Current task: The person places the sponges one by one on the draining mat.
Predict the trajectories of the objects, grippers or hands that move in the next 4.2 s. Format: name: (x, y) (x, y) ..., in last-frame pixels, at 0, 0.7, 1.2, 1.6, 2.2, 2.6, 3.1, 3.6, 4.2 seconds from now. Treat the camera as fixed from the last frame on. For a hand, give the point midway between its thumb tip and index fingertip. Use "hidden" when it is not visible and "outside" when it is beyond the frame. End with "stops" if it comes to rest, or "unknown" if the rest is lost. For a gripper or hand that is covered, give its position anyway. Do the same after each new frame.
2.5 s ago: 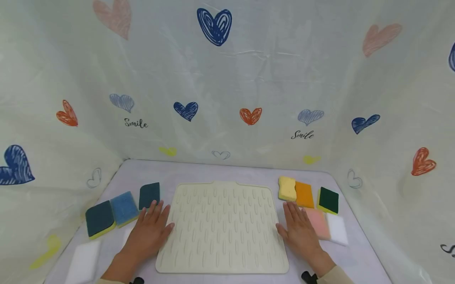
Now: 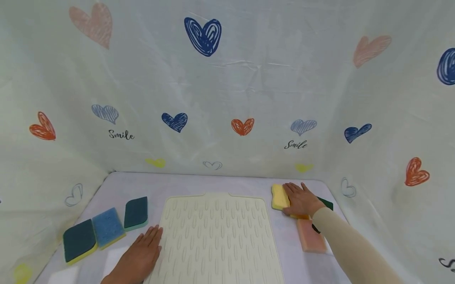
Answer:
yellow wavy sponge: (280, 197) (271, 191) (246, 192) (214, 202) (182, 209) (175, 210) stops
right hand: (282, 198) (272, 192) (248, 194) (216, 202) (182, 209) (175, 210) (175, 210) (179, 206) (259, 195)

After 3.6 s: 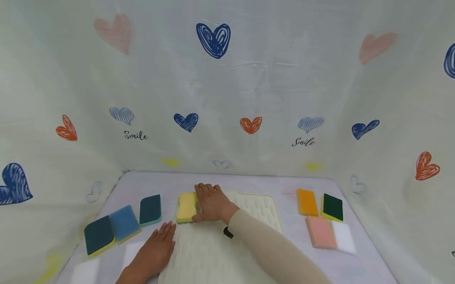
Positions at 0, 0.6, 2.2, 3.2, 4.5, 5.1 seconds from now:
orange sponge: (307, 203) (307, 203) (310, 200) (290, 190) (223, 201) (208, 205)
right hand: (191, 203) (268, 192) (311, 202) (291, 191) (224, 202) (208, 206)

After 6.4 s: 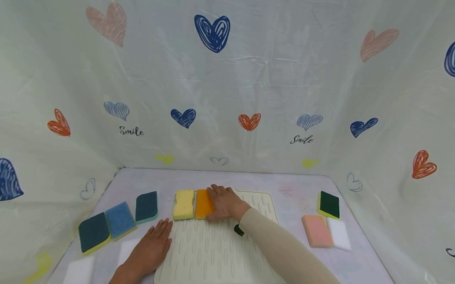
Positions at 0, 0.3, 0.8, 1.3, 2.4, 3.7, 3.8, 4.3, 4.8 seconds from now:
dark green and yellow sponge: (328, 205) (328, 205) (328, 205) (328, 205) (332, 204) (329, 201) (330, 202) (327, 195) (315, 187)
right hand: (204, 204) (209, 199) (243, 192) (296, 187) (336, 205) (334, 208) (334, 208) (331, 198) (318, 190)

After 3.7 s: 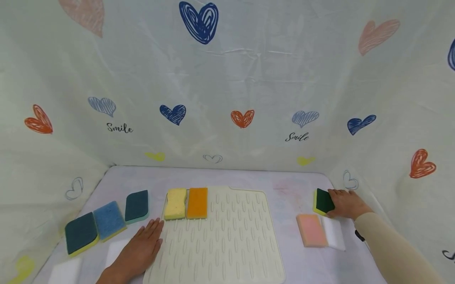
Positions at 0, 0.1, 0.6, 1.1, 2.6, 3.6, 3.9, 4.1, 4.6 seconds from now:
dark green and yellow sponge: (324, 202) (324, 203) (321, 195) (309, 187) (238, 195) (218, 201) stops
right hand: (330, 207) (329, 207) (327, 197) (314, 188) (238, 194) (217, 203) stops

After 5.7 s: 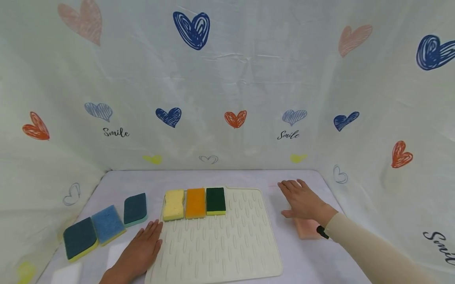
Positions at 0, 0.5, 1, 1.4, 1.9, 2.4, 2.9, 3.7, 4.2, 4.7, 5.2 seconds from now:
pink sponge: (307, 228) (307, 228) (304, 222) (304, 220) (300, 209) (291, 204) (274, 199) (241, 198) (237, 198) stops
right hand: (279, 200) (303, 219) (307, 223) (306, 221) (302, 209) (293, 205) (274, 201) (240, 200) (236, 200) stops

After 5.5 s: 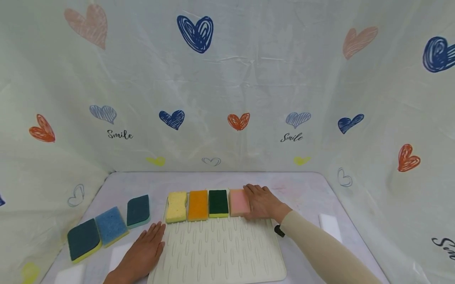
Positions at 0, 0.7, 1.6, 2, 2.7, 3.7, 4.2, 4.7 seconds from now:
white foam sponge: (330, 227) (330, 227) (330, 227) (336, 226) (333, 213) (285, 200) (266, 199) (260, 201)
right hand: (242, 202) (295, 211) (335, 231) (333, 232) (329, 216) (282, 201) (263, 201) (257, 202)

